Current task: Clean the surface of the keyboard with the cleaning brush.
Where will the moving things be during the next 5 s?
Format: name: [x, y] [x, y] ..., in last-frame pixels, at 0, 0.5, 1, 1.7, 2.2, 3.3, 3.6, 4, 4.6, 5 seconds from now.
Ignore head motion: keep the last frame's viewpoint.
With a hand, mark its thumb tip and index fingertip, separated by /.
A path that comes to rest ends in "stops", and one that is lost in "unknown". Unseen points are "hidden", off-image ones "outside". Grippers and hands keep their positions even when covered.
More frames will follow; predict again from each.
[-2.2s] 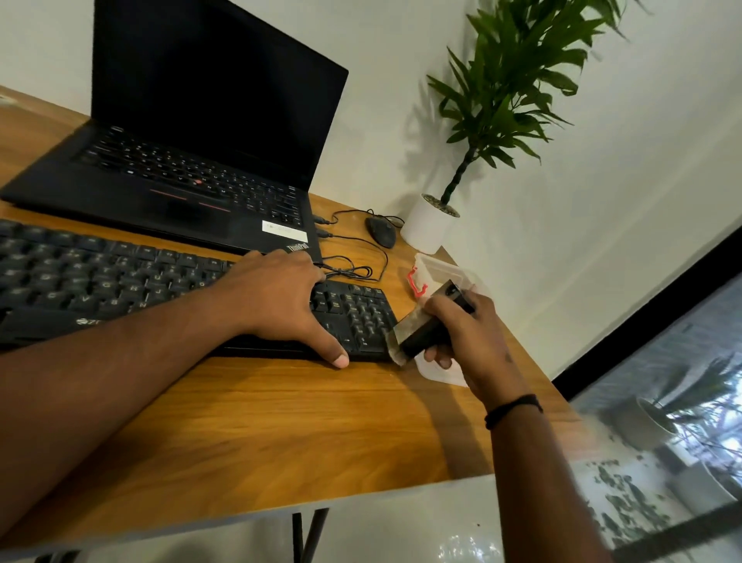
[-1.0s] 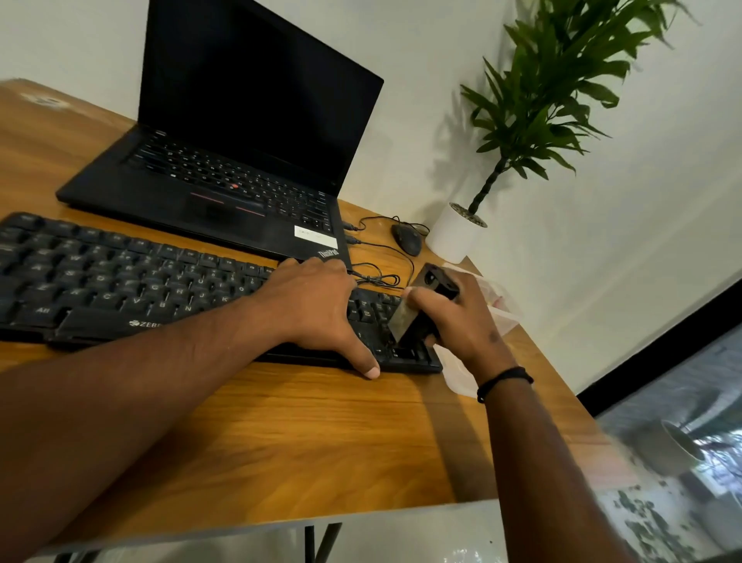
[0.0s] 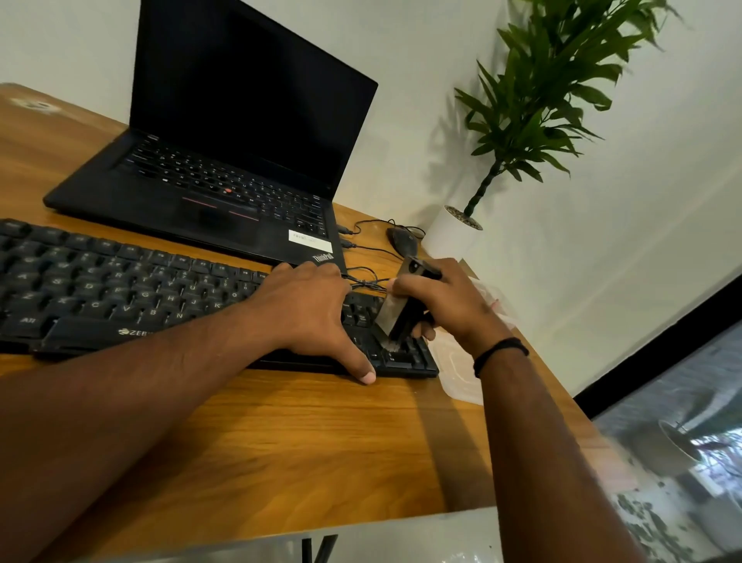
black cleaning brush: [405, 302] [423, 301] [439, 297] [418, 297] [395, 307] [426, 313] [428, 310] [432, 293] [388, 277] [398, 284]
right hand: [390, 277]/[398, 287] [414, 284]/[420, 295] [423, 282]/[432, 294] [407, 279]/[415, 290] [380, 281]/[390, 294] [407, 295]/[422, 310] [414, 291]/[424, 306] [420, 274]/[428, 278] [373, 272]/[403, 243] [382, 273]/[407, 248]

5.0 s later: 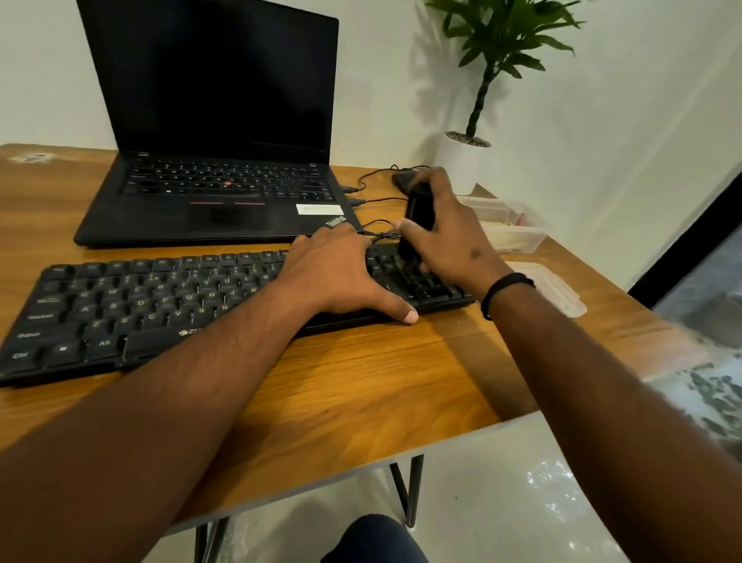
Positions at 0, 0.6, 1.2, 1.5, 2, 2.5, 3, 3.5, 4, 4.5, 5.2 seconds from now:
black cleaning brush: [416, 224] [414, 238] [439, 254] [430, 250] [408, 223] [399, 214] [444, 232] [463, 249] [446, 230] [432, 218] [420, 207]
right hand: [397, 218]/[415, 185] [399, 232]/[410, 198] [428, 246]/[437, 214] [415, 238]/[427, 208] [396, 212]/[407, 182] [386, 202]/[395, 176] [428, 220]/[440, 192] [444, 238]/[455, 208] [423, 220]/[441, 191] [411, 210]/[425, 181] [401, 200]/[416, 172]

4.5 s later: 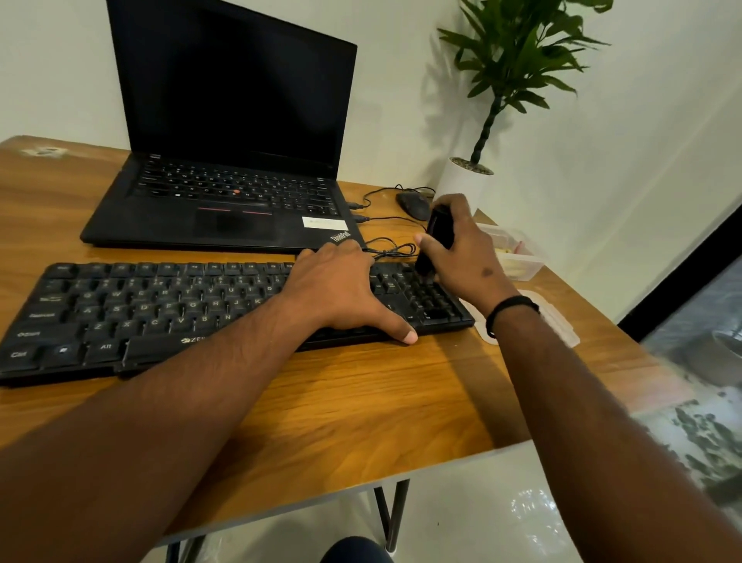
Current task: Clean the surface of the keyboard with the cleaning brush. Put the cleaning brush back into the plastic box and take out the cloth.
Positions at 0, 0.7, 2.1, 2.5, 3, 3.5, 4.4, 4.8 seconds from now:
black cleaning brush: [435, 241] [424, 230] [491, 238] [453, 237] [424, 237] [296, 271] [316, 268] [390, 277]
left hand: [420, 338]/[371, 271] [420, 337]/[372, 271] [424, 340]/[376, 269] [422, 344]/[385, 261] [421, 309]/[375, 236] [244, 246]/[254, 270] [300, 323]/[253, 220] [373, 319]/[347, 241]
right hand: [416, 232]/[430, 205] [407, 221]/[422, 195] [498, 214]/[512, 218] [462, 213]/[479, 209] [443, 218]/[449, 203] [299, 315]/[279, 223] [318, 235]/[351, 215] [400, 259]/[428, 252]

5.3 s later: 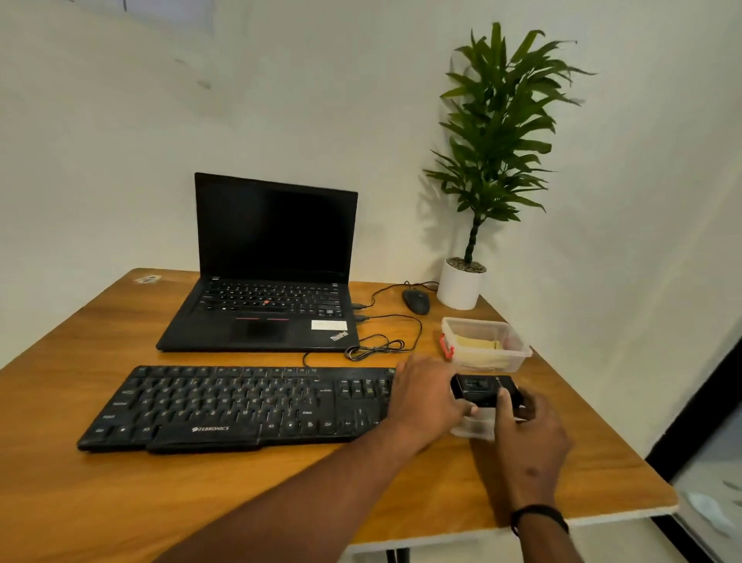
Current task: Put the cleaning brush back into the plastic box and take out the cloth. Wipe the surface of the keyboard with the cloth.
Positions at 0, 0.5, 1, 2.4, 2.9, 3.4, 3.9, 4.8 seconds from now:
yellow cloth: [475, 346] [475, 346] hidden [226, 355] [138, 371] [163, 343] [111, 426] [219, 383]
left hand: [479, 403]/[465, 373] [480, 401]/[464, 374] [478, 358]/[454, 351] [176, 369]/[158, 352] [137, 457]/[93, 335] [129, 465]/[105, 340] [127, 468]/[105, 341] [138, 465]/[124, 341]
right hand: [503, 393]/[512, 389] [487, 393]/[504, 385] [474, 342]/[480, 334] [208, 347]/[214, 343] [148, 377]/[136, 368] [166, 341]/[165, 343] [116, 442]/[88, 433] [212, 415]/[212, 387]

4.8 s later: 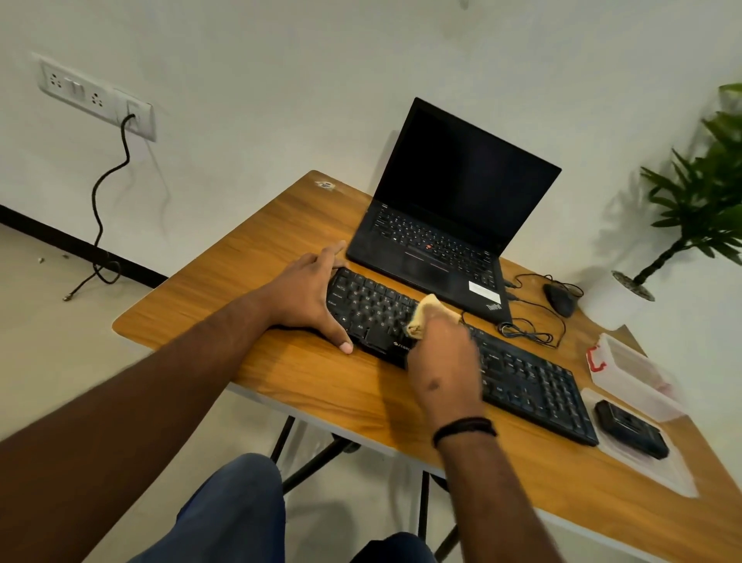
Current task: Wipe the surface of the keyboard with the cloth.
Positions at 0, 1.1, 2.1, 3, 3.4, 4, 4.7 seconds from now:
yellow cloth: [429, 315] [380, 301] [382, 286] [392, 298] [490, 326] [455, 337] [439, 352]
right hand: [422, 340]/[419, 315] [346, 330]/[360, 285] [393, 304]/[375, 283] [401, 321]/[381, 290] [491, 347]/[485, 338] [460, 367]/[449, 331] [433, 375]/[433, 334]

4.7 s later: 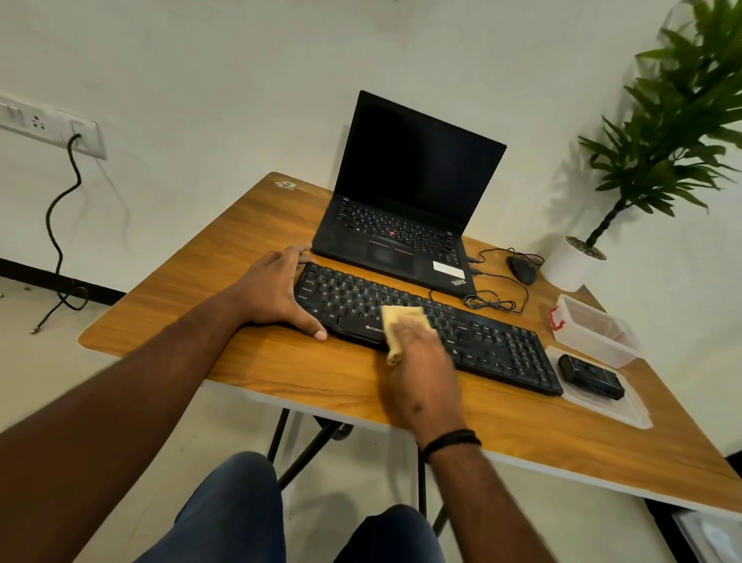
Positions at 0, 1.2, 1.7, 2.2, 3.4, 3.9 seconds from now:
yellow cloth: [403, 327] [359, 319] [462, 327] [394, 309] [413, 290] [385, 311]
left hand: [326, 338]/[311, 243] [341, 340]/[328, 251] [346, 349]/[330, 252] stops
right hand: [399, 348]/[396, 312] [348, 336]/[350, 298] [464, 352]/[466, 320] [410, 312]/[408, 286] [404, 303]/[398, 299] [406, 336]/[380, 303]

